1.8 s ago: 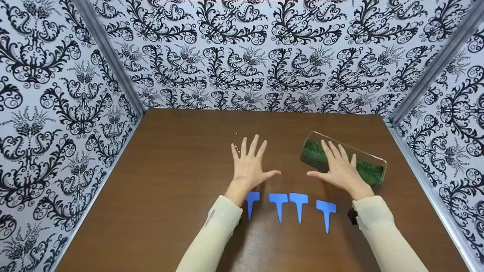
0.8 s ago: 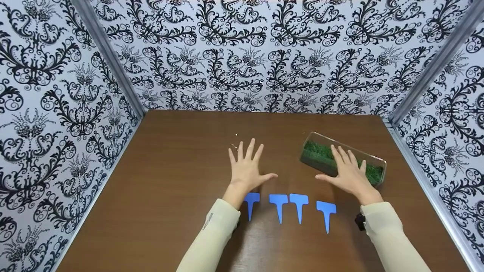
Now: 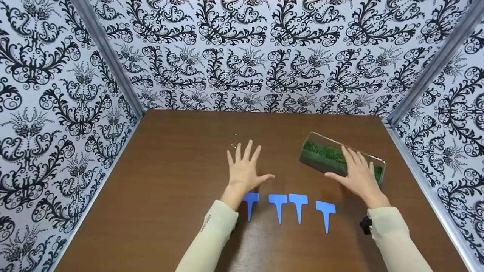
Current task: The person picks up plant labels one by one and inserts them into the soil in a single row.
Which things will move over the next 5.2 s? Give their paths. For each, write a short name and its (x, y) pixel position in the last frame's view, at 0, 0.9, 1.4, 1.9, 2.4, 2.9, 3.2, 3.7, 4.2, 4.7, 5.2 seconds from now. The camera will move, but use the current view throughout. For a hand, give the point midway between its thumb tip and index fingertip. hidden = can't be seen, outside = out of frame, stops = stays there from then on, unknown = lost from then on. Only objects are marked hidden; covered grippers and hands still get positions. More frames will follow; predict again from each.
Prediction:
clear rectangular planter with green grass: (341, 161) (341, 161) (341, 161) (341, 161) (342, 162) (338, 163) (330, 163) (318, 164) (306, 165) (300, 165) (300, 166)
right hand: (336, 161) (364, 160) (380, 165) (387, 171) (386, 174) (383, 174) (374, 171) unknown

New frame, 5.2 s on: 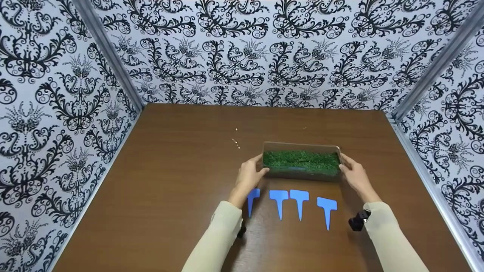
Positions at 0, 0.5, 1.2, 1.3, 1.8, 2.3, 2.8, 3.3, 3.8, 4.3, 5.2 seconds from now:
left hand: (267, 163) (266, 161) (266, 163) (266, 163) (265, 167) (266, 172) (268, 174) (274, 174) (283, 176) (290, 180) (305, 194)

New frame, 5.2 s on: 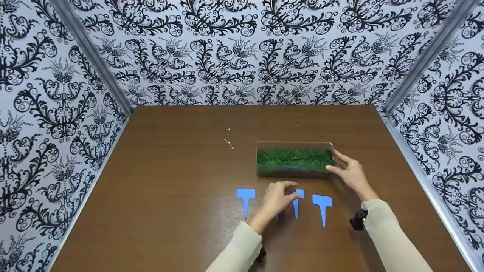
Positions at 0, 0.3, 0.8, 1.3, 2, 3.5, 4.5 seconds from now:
blue T-shaped plant label: (322, 203) (322, 203) (322, 203) (322, 203) (323, 201) (327, 200) (311, 165)
left hand: (301, 192) (308, 197) (318, 210) (322, 215) (321, 210) (318, 208) (308, 173)

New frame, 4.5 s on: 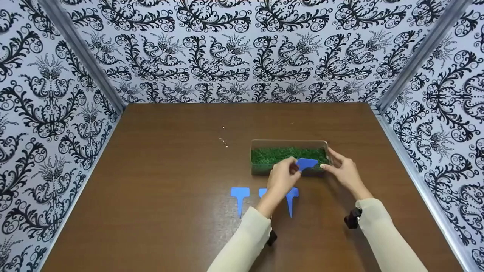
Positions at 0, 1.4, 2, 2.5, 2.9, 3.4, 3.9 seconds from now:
blue T-shaped plant label: (306, 164) (305, 152) (309, 150) (311, 149) stops
left hand: (302, 172) (305, 157) (309, 155) (312, 154) stops

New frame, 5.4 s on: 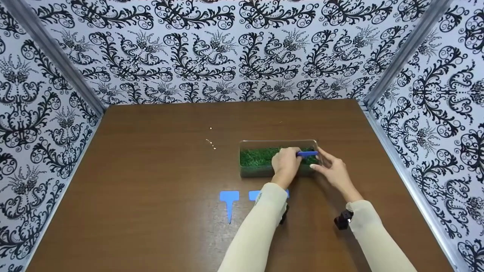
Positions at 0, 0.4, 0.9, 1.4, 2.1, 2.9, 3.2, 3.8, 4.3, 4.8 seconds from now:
left hand: (303, 157) (302, 157) (303, 157) (303, 153) (301, 150) (289, 161) (286, 174) (282, 202) stops

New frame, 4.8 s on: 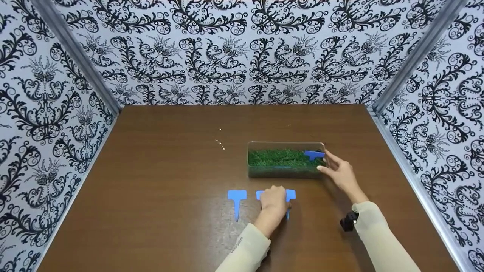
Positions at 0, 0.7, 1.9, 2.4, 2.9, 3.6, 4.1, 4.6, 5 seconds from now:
blue T-shaped plant label: (290, 196) (291, 196) (295, 198) (295, 197) (297, 191) (295, 183) (293, 177) (294, 170) (294, 165)
left hand: (287, 205) (285, 205) (288, 211) (294, 208) (295, 201) (294, 192) (292, 186) (292, 179) (291, 176)

